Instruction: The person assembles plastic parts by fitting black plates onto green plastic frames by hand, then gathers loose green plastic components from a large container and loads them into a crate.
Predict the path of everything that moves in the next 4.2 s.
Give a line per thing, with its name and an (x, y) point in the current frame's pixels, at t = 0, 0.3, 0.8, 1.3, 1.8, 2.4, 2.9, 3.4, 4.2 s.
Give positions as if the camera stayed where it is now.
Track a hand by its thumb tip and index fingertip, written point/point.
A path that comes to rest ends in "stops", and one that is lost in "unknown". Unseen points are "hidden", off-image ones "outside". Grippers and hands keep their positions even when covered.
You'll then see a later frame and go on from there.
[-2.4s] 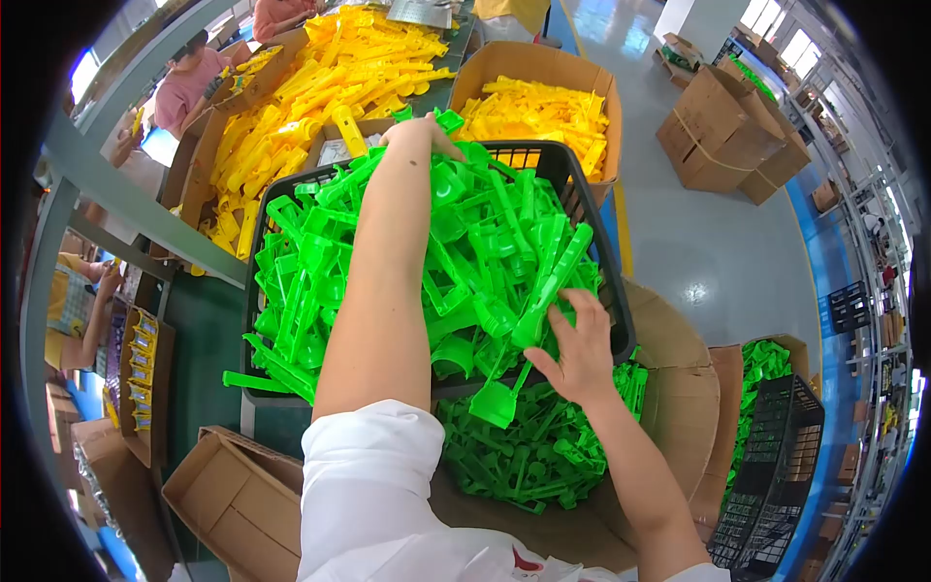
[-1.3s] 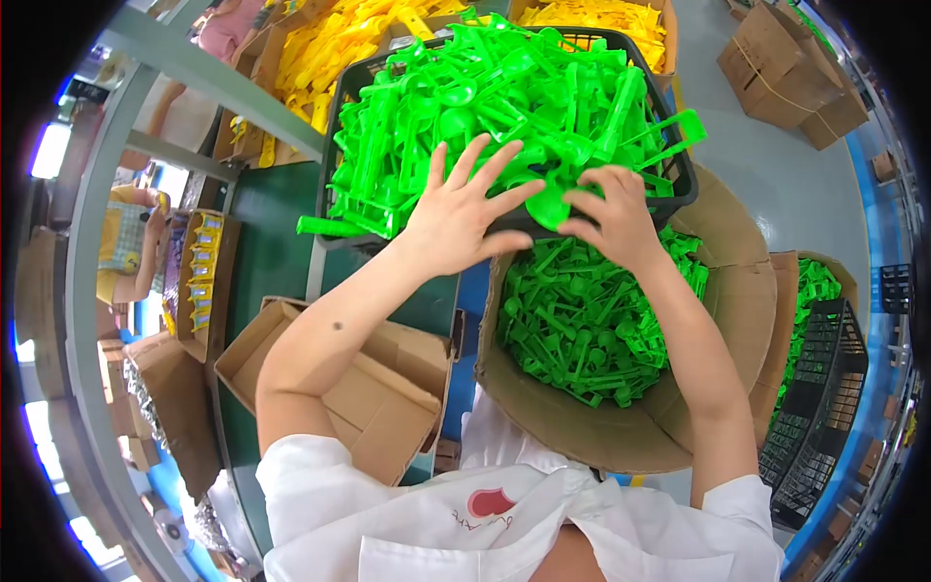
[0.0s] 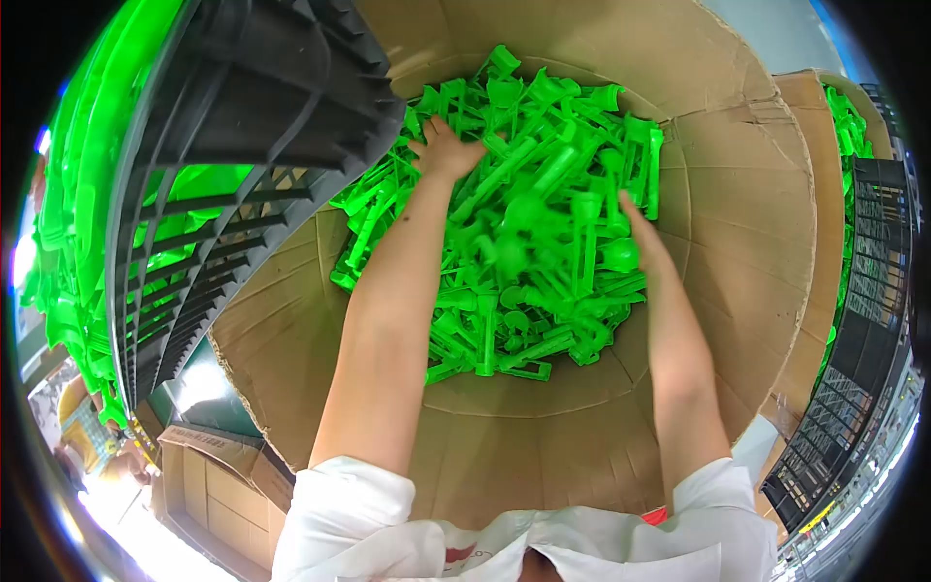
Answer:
bunch of green plastic parts: (535, 204) (536, 222) (516, 263) (610, 320) hidden (99, 205) (124, 198) (124, 198) hidden
left hand: (500, 138)/(427, 117) (529, 181)/(459, 139) (528, 219)/(497, 178) (593, 534)/(592, 395) unknown
right hand: (622, 193)/(613, 201) (586, 183)/(587, 183) (555, 209)/(560, 192) (649, 480)/(665, 336) unknown

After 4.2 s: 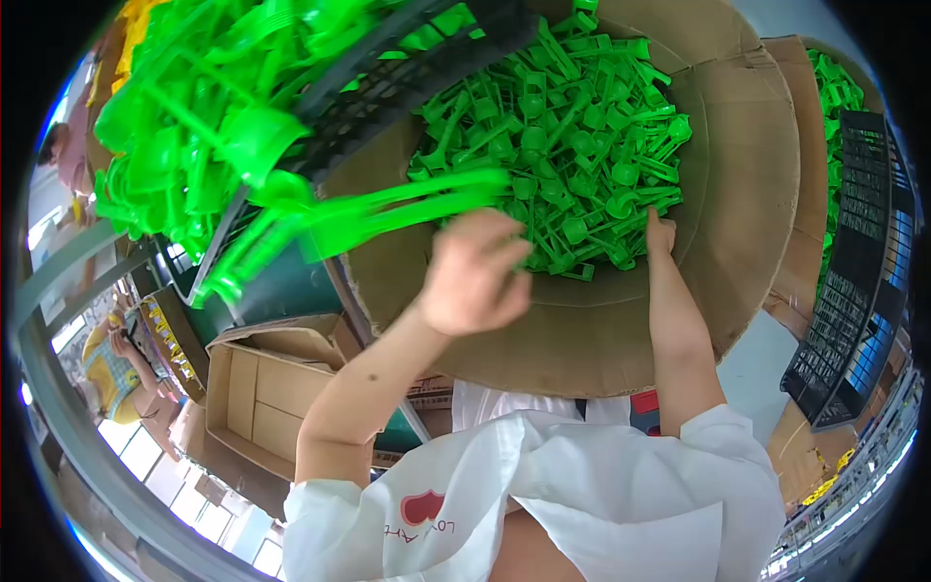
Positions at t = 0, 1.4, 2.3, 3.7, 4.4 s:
black plastic crate: (313, 109) (313, 109) (313, 109) (253, 264) outside
left hand: (517, 273)/(525, 243) (699, 376)/(639, 237) unknown
right hand: (647, 207)/(659, 223) (686, 370)/(746, 261) unknown

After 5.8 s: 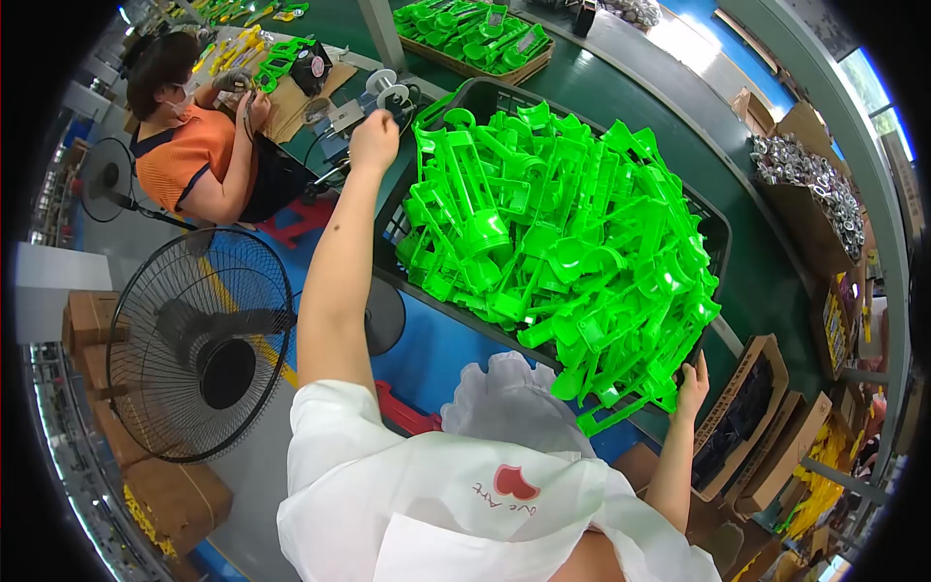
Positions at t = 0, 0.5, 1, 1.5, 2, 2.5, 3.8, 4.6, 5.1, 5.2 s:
green plastic frame: hidden (453, 96) (494, 82) (508, 97) hidden hidden hidden hidden hidden hidden
left hand: (391, 121)/(391, 121) (441, 108)/(444, 83) (497, 73)/(480, 73) (503, 135)/(482, 115) (493, 85)/(470, 72) (602, 413)/(638, 409) (661, 371)/(677, 339) (511, 367)/(456, 365) (444, 277)/(401, 282) (446, 276)/(405, 281)
right hand: (686, 365)/(697, 346) (687, 366)/(698, 347) (688, 360)/(702, 344) (687, 362)/(700, 342) (685, 361)/(695, 342) (674, 414)/(700, 389) (723, 312)/(730, 297) (667, 157)/(667, 153) (675, 159)/(664, 140) (704, 201)/(706, 183)

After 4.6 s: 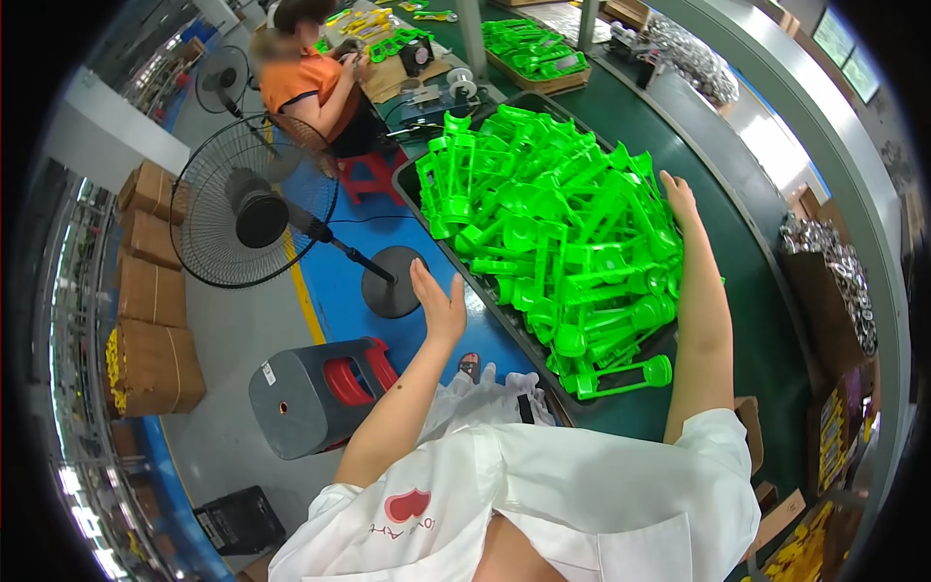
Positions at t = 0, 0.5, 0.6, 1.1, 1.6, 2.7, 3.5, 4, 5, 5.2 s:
black plastic crate: (545, 247) (545, 247) (545, 247) (545, 247) (551, 243) (627, 260) (627, 260) (627, 260) hidden hidden
left hand: (458, 278)/(418, 260) (439, 202)/(412, 204) (440, 201)/(414, 203) (448, 259)/(424, 244) (435, 235)/(422, 229) (544, 482)/(542, 474) outside outside outside outside
right hand: (660, 173)/(669, 177) (658, 167)/(659, 158) (691, 221)/(702, 211) (700, 352)/(708, 347) (623, 368)/(645, 365) outside outside outside outside outside

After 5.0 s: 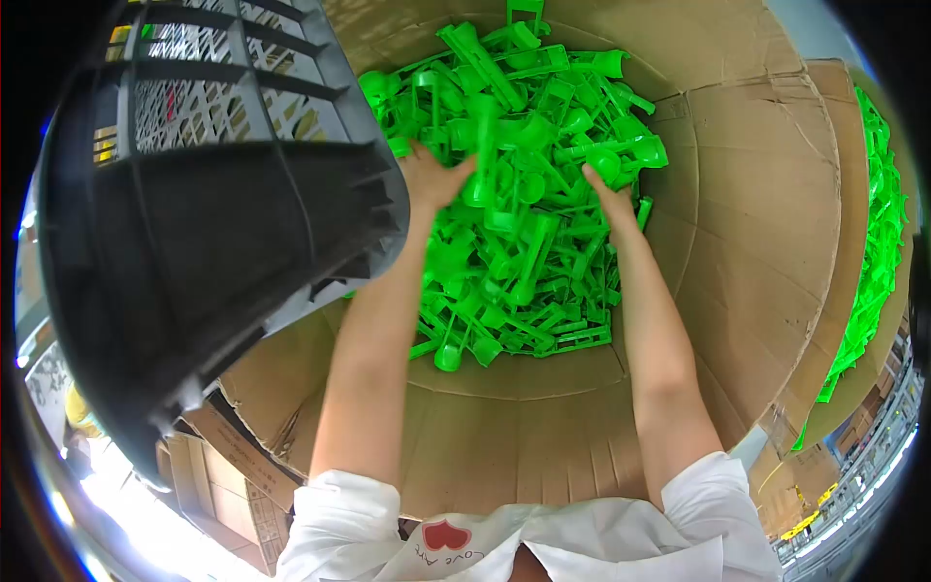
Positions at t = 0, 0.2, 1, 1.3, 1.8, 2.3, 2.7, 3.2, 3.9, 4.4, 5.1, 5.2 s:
bunch of green plastic parts: (524, 182) (534, 178) (517, 188) (517, 231) (668, 260) hidden (178, 166) (164, 197) stops
bunch of green plastic parts: hidden hidden hidden hidden hidden hidden hidden hidden (464, 299) (465, 296) (485, 336) (507, 369)
left hand: (478, 161)/(409, 143) (490, 144)/(422, 143) (486, 150)/(437, 138) (496, 208)/(481, 173) (639, 415)/(625, 325) unknown
right hand: (586, 171)/(618, 172) (604, 177)/(621, 183) (536, 171)/(536, 167) (534, 233)/(532, 220) (735, 510)/(747, 387) unknown

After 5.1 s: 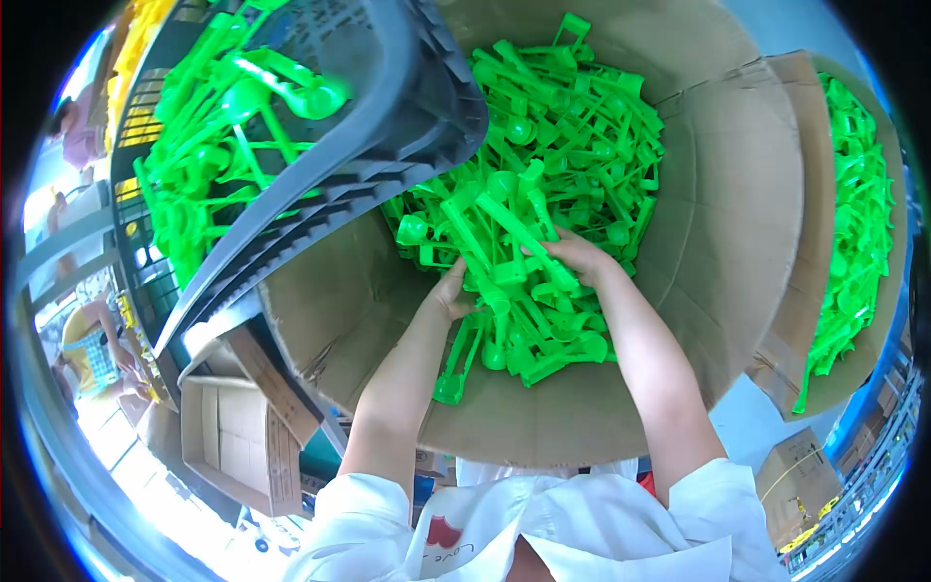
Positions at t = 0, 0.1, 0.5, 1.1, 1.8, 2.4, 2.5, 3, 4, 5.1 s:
bunch of green plastic parts: (516, 276) (537, 295) (684, 323) hidden (78, 242) hidden hidden hidden hidden hidden
left hand: (468, 244)/(497, 256) (480, 251)/(514, 261) (646, 253)/(635, 232) unknown
right hand: (524, 249)/(528, 225) (546, 268)/(542, 232) (754, 362)/(737, 279) unknown

